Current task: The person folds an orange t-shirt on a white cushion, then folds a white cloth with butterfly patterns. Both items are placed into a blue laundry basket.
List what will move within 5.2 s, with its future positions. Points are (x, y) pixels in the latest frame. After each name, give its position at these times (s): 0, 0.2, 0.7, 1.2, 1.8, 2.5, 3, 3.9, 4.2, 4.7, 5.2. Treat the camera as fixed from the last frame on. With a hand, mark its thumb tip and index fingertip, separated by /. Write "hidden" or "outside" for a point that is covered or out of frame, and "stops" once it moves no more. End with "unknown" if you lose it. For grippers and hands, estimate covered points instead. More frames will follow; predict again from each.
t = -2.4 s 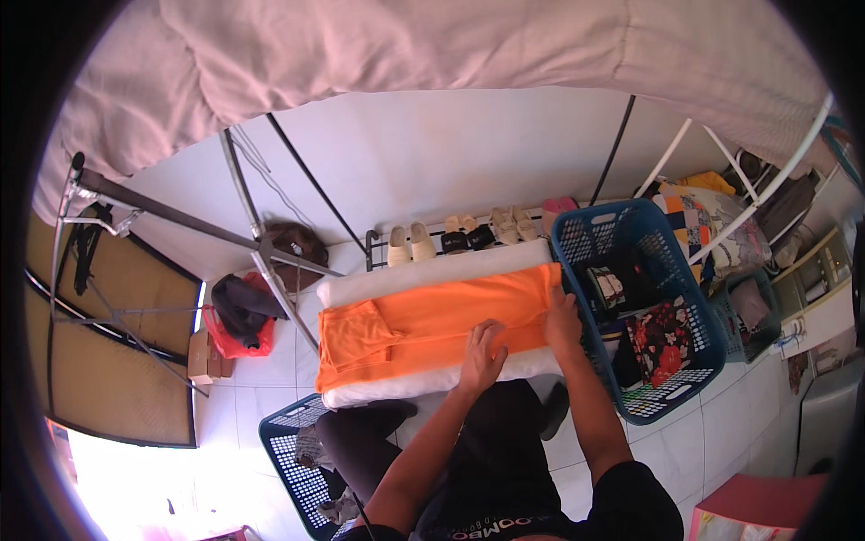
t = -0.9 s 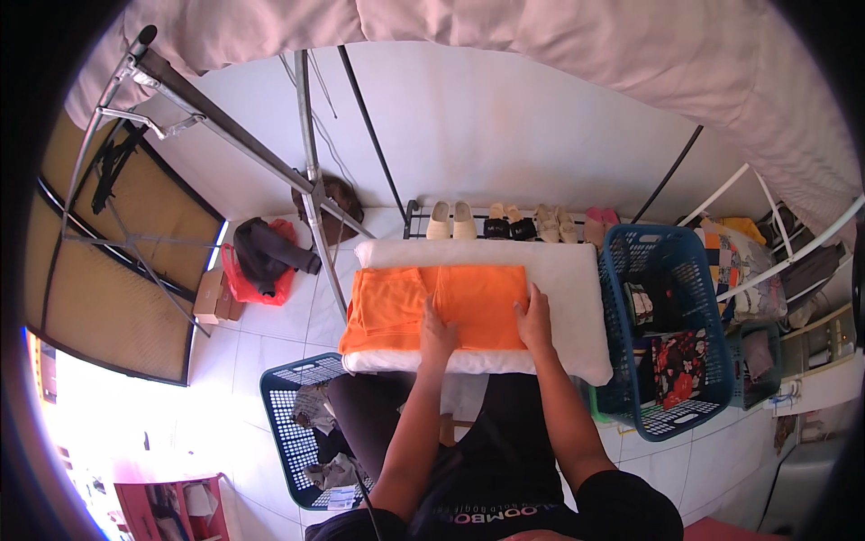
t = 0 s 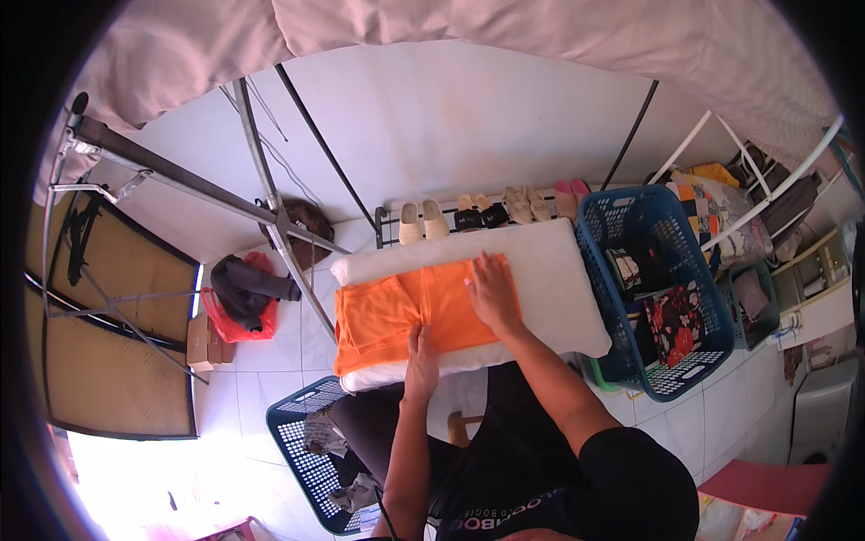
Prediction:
orange polo t-shirt: (427, 311) (429, 311) (423, 311) (427, 311) (428, 312) (427, 314) (416, 309) (446, 302) (464, 294) (460, 302) (464, 304)
left hand: (433, 351)/(425, 324) (438, 353)/(429, 343) (428, 356)/(426, 352) (430, 275)/(421, 267) (457, 295)/(451, 273) (437, 313)/(423, 298) (345, 344)/(347, 351) (350, 349)/(351, 349) (338, 356)/(338, 356) (499, 282)/(478, 261) (498, 285)/(480, 262)
right hand: (462, 286)/(468, 263) (436, 322)/(436, 296) (476, 282)/(480, 262) (493, 256)/(495, 254) (480, 276)/(480, 264) (503, 290)/(516, 280) (506, 276)/(509, 271) (535, 267)/(538, 262) (558, 267)/(564, 260) (517, 284)/(519, 265) (561, 270)/(567, 249)

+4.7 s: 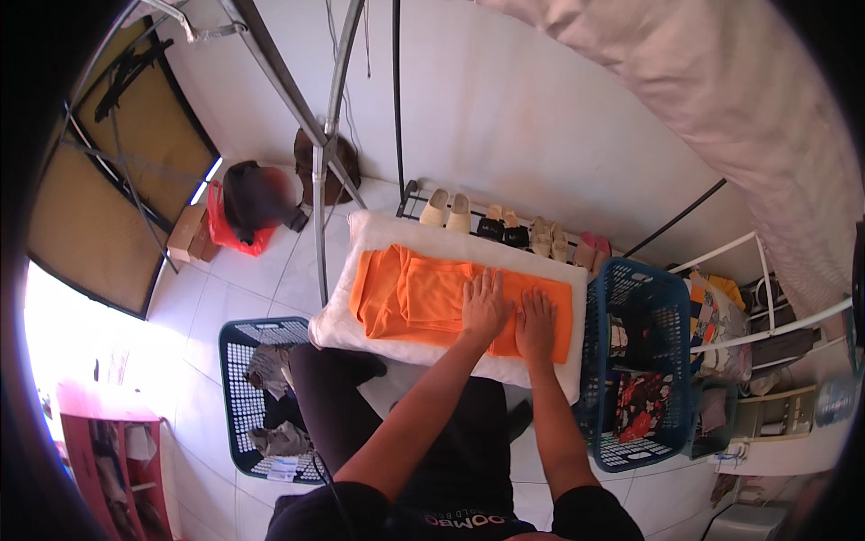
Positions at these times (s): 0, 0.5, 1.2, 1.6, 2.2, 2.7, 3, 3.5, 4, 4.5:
orange polo t-shirt: (459, 302) (462, 306) (462, 305) (458, 305) (456, 306) (458, 301) (427, 286) (413, 292) stops
left hand: (505, 299)/(494, 272) (501, 302)/(493, 274) (494, 287)/(501, 261) (504, 310)/(507, 284) (503, 319)/(498, 290) (503, 339)/(490, 297) (402, 268)/(436, 267) (371, 295)/(376, 277) (384, 292)/(382, 264) (394, 292)/(390, 267)
right hand: (518, 309)/(527, 292) (563, 314)/(576, 298) (547, 314)/(561, 297) (508, 307)/(517, 287) (529, 326)/(540, 302) (548, 294)/(551, 288) (421, 280)/(428, 268) (405, 305)/(417, 278) (396, 292)/(408, 268) (468, 272)/(480, 256)

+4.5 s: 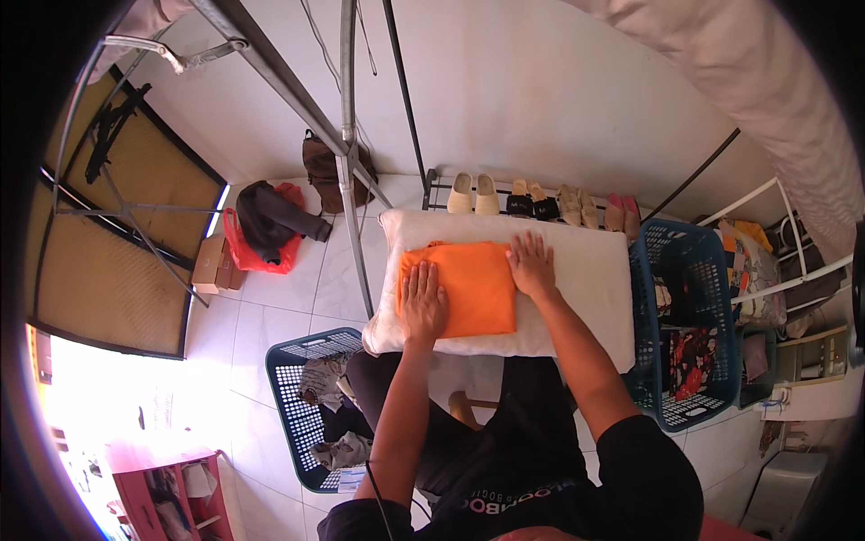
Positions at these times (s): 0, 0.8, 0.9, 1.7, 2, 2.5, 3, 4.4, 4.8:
orange polo t-shirt: (457, 288) (456, 290) (455, 291) (479, 253) (510, 291) (504, 293) (510, 293) (517, 315) (566, 339)
left hand: (440, 288)/(430, 263) (467, 337)/(460, 300) (467, 338)/(461, 300) (387, 247)/(428, 219) (463, 265)/(468, 258) (462, 272)/(460, 267) (453, 276)/(450, 277) (486, 301)/(472, 274) (540, 309)/(535, 266)
right hand: (509, 254)/(517, 235) (494, 311)/(505, 281) (493, 307)/(507, 278) (475, 299)/(451, 286) (527, 329)/(508, 322) (496, 260)/(500, 238) (503, 265)/(506, 243) (531, 319)/(535, 310) (578, 331)/(578, 303)

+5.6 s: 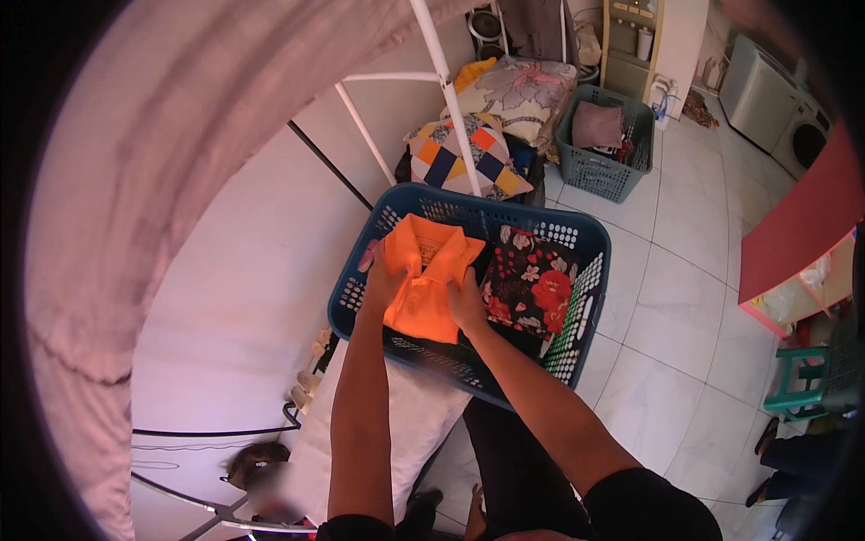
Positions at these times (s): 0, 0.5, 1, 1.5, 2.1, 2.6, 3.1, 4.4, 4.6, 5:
orange polo t-shirt: (426, 277) (448, 269) (448, 271) (447, 268) (441, 296) stops
left hand: (409, 266)/(386, 233) (446, 283)/(435, 257) (451, 282)/(439, 259) (395, 310)/(387, 291) (328, 527)/(314, 520) outside (454, 540)/outside outside outside outside
right hand: (451, 277)/(458, 273) (443, 280)/(453, 261) (453, 275)/(466, 259) (435, 298)/(448, 271) (323, 420)/(318, 408) outside outside outside outside outside

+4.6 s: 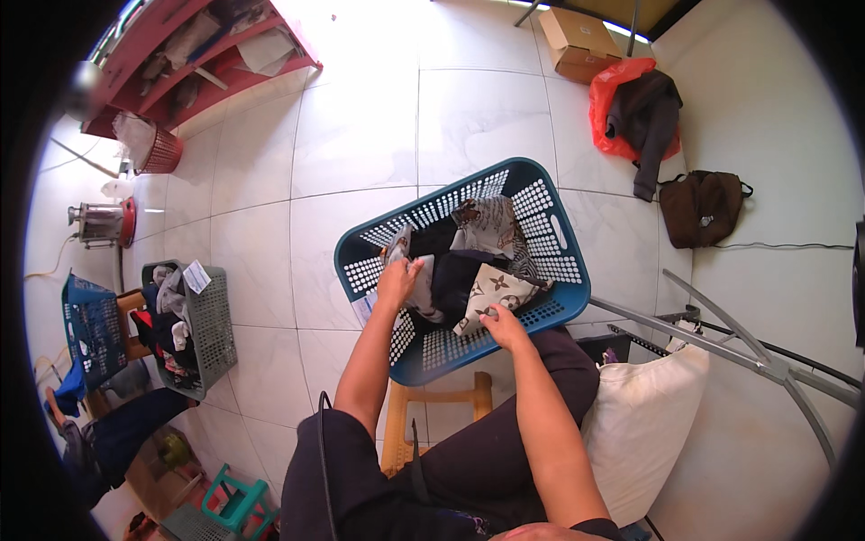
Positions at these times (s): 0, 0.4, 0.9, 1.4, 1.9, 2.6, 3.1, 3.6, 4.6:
white butterfly-print cloth: (412, 275) (433, 251) (476, 279) (645, 386) (707, 413) (721, 479) (669, 534) (705, 495) (674, 518)
cream monogram-print cloth: (495, 295) (490, 326) (490, 326) (490, 326) (490, 326) (490, 326) (490, 326) (490, 326) hidden
left hand: (422, 264)/(408, 272) (395, 269)/(400, 267) (351, 234)/(357, 216) (485, 503)/(497, 480) (592, 428)/(588, 400) (762, 517)/(794, 485) outside unknown
right hand: (478, 317)/(490, 303) (464, 303)/(479, 296) (612, 299)/(611, 291) (808, 392)/(808, 381) (785, 485)/(790, 486) (757, 523)/(747, 525) outside (683, 509)/(696, 491) outside

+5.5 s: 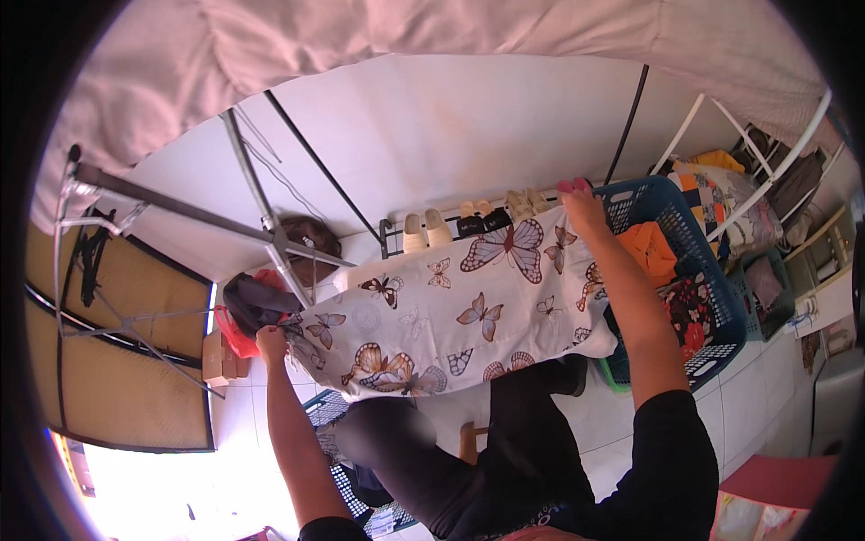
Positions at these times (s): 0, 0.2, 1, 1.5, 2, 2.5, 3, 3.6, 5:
left hand: (274, 329)/(276, 331) (276, 325)/(280, 326) (349, 361)/(337, 355) (352, 350)/(352, 356) (339, 350)/(331, 343) (339, 312)/(338, 304) (345, 297)/(331, 287) (413, 393)/(409, 369) (411, 382)/(400, 363)
right hand: (565, 205)/(565, 203) (553, 207)/(555, 206) (560, 289)/(569, 270) (562, 257)/(570, 266) (555, 272)/(570, 253) (552, 238)/(551, 229) (538, 249)/(549, 227) (587, 330)/(597, 312) (601, 319)/(613, 310)

